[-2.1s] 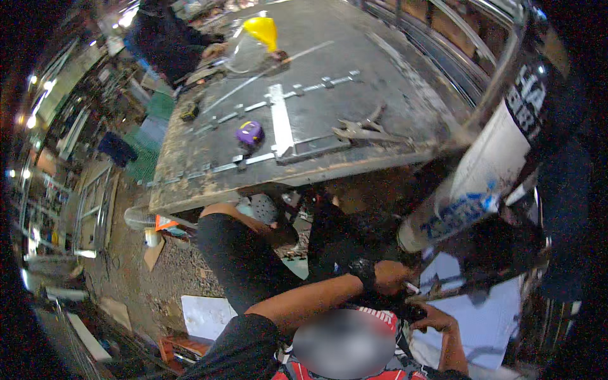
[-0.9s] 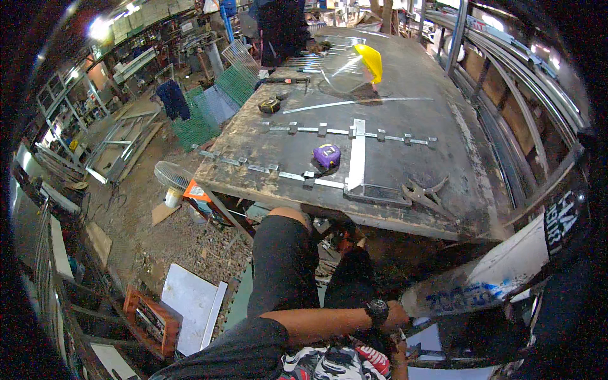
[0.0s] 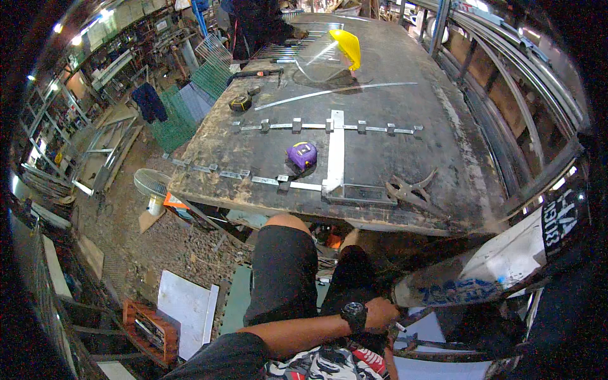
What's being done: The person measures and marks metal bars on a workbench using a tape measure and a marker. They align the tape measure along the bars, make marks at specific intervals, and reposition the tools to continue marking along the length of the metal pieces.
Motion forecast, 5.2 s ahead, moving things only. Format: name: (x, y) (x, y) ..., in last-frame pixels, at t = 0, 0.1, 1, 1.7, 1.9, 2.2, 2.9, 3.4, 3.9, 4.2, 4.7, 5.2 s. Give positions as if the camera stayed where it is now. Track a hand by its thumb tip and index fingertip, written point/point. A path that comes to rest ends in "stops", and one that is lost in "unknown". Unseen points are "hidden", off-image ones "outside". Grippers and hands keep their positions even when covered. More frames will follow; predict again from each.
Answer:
white marker pen: (399, 326) (398, 329) hidden (443, 247) (417, 211) (394, 193) (392, 204) (337, 211) (326, 224) (328, 230) (351, 223) (377, 213)
metal bar with welded tabs: (245, 177) (245, 177) (245, 177) (245, 177) (245, 177) (250, 179) (259, 187) (252, 194) (252, 195) (256, 194) (254, 196) (235, 195)
left hand: (383, 322)/(384, 320) (383, 323)/(383, 321) (409, 312)/(410, 308) (432, 261)/(444, 223) (282, 181)/(283, 158) (240, 184)/(245, 170) (251, 189)/(251, 179) (242, 201)/(247, 187) (240, 206)/(250, 192) (249, 217)/(250, 201) (251, 221)/(249, 202) (256, 226)/(251, 211)
right hand: (388, 335)/(392, 325) (387, 336)/(386, 325) (395, 338)/(402, 335) (411, 265)/(415, 252) (401, 217)/(403, 206) (390, 202)/(402, 178) (382, 205)/(390, 190) (335, 217)/(335, 205) (339, 222)/(333, 206) (336, 226)/(335, 210) (342, 214)/(345, 207) (362, 199)/(351, 204)

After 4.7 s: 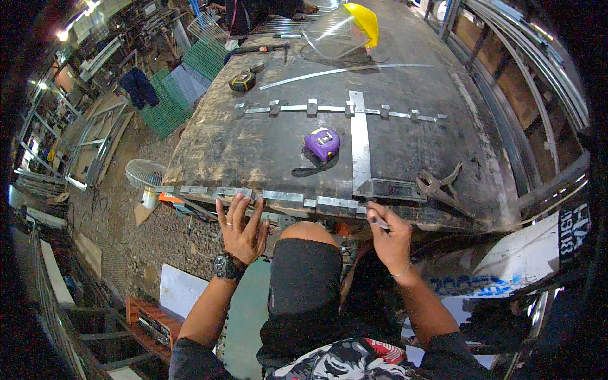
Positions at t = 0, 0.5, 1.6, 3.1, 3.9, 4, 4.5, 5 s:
white marker pen: (379, 223) (416, 218) (325, 190) (439, 213) (421, 196) (414, 193) (392, 192) (383, 187)
metal bar with welded tabs: (269, 196) (245, 195) (217, 197) (355, 17) (336, 194) (334, 193) (329, 193) (328, 191)
left hand: (263, 221)/(261, 200) (273, 231)/(267, 214) (231, 214)/(235, 205) (351, 54)/(341, 53) (327, 198)/(319, 194) (326, 201)/(323, 189) (332, 205)/(326, 190) (334, 203)/(325, 190)
right hand: (370, 213)/(372, 205) (401, 202)/(385, 205) (300, 192)/(301, 178) (428, 180)/(429, 159) (392, 185)/(397, 184) (384, 183)/(390, 183) (360, 179)/(370, 190) (353, 177)/(366, 189)

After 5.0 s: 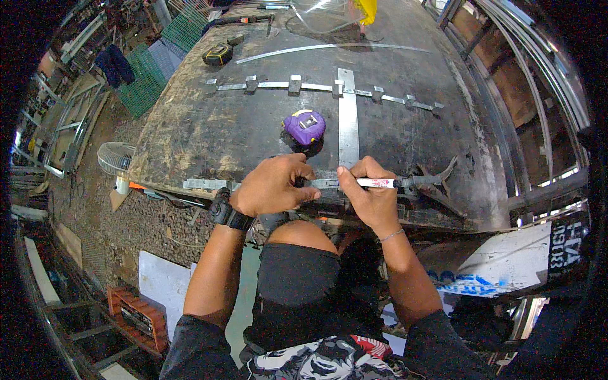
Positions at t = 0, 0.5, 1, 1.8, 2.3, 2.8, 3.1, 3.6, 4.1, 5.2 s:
white marker pen: (374, 182) (374, 183) (374, 183) (373, 183) (373, 184) (374, 184) (375, 184) (375, 184) (388, 178) (450, 241)
left hand: (317, 197)/(306, 181) (317, 198)/(307, 181) (317, 195)/(310, 182) (315, 195)/(309, 182) (316, 195)/(310, 182) (316, 195)/(309, 182) (317, 196)/(309, 183) (317, 195)/(309, 184) (316, 195)/(309, 183) (267, 181)/(263, 169)
right hand: (340, 170)/(354, 183) (339, 171)/(351, 182) (339, 171)/(351, 182) (338, 172)/(351, 183) (339, 173)/(350, 184) (339, 174)/(350, 184) (339, 174)/(353, 185) (341, 172)/(354, 184) (354, 166)/(363, 178) (450, 223)/(446, 210)

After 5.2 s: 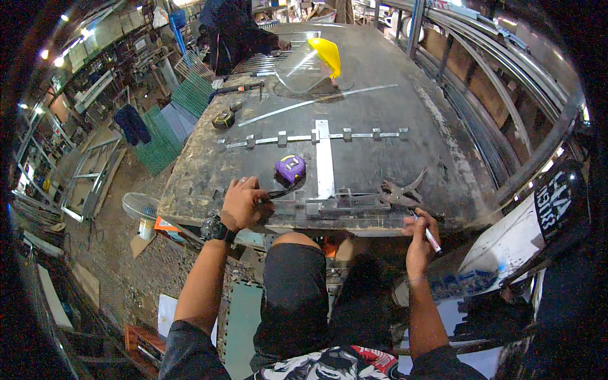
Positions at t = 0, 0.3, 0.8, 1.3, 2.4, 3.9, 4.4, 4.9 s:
white marker pen: (427, 235) (427, 237) (436, 302) (430, 227) (418, 200) (423, 199) (430, 202) (428, 202)
metal bar with welded tabs: (304, 200) (302, 194) (314, 193) stops
metal bar with welded tabs: (313, 137) (313, 137) (313, 137) (313, 137) (314, 138) (311, 185) (317, 182) (316, 186)
left hand: (268, 209)/(264, 200) (271, 204)/(265, 181) (367, 260)/(362, 249) (324, 155)/(323, 151) (286, 140)/(286, 140) (292, 181)/(296, 179) (292, 182)/(294, 180) (294, 189)/(295, 183)
right hand: (421, 218)/(418, 210) (420, 219)/(415, 213) (453, 296)/(430, 273) (424, 211)/(430, 198) (416, 186)/(421, 176) (419, 186)/(425, 176) (422, 188)/(426, 184) (421, 189)/(426, 187)

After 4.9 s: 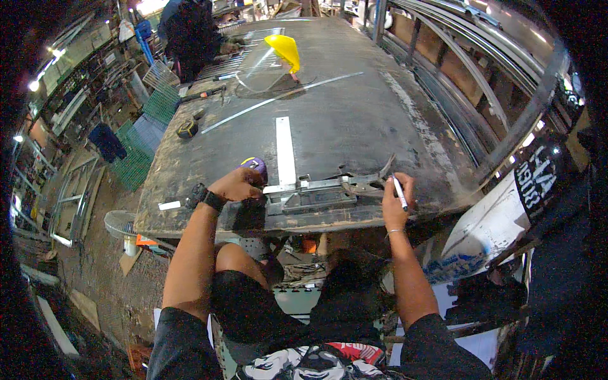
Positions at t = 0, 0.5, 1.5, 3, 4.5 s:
white marker pen: (399, 192) (365, 200) (347, 193) stops
right hand: (390, 180)/(396, 176) (342, 190)/(350, 191) (324, 187)/(332, 189) stops

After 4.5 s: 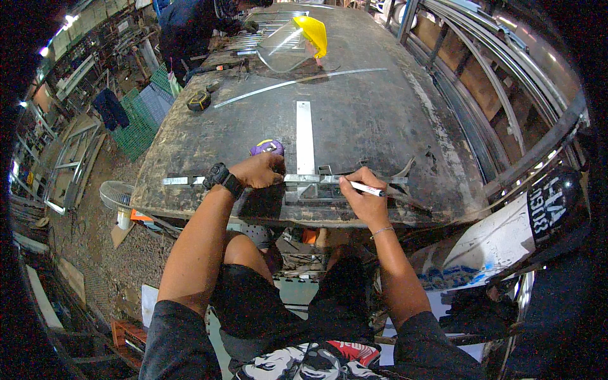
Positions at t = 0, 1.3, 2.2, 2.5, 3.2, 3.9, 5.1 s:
white marker pen: (366, 188) (368, 187) (369, 187) (370, 187) (370, 187) (382, 184) (370, 186)
right hand: (342, 179)/(348, 182) (344, 179)/(351, 183) (346, 178)/(353, 182) (348, 178)/(355, 182) (347, 179)/(353, 183) (354, 174)/(360, 178) (347, 179)/(353, 183)

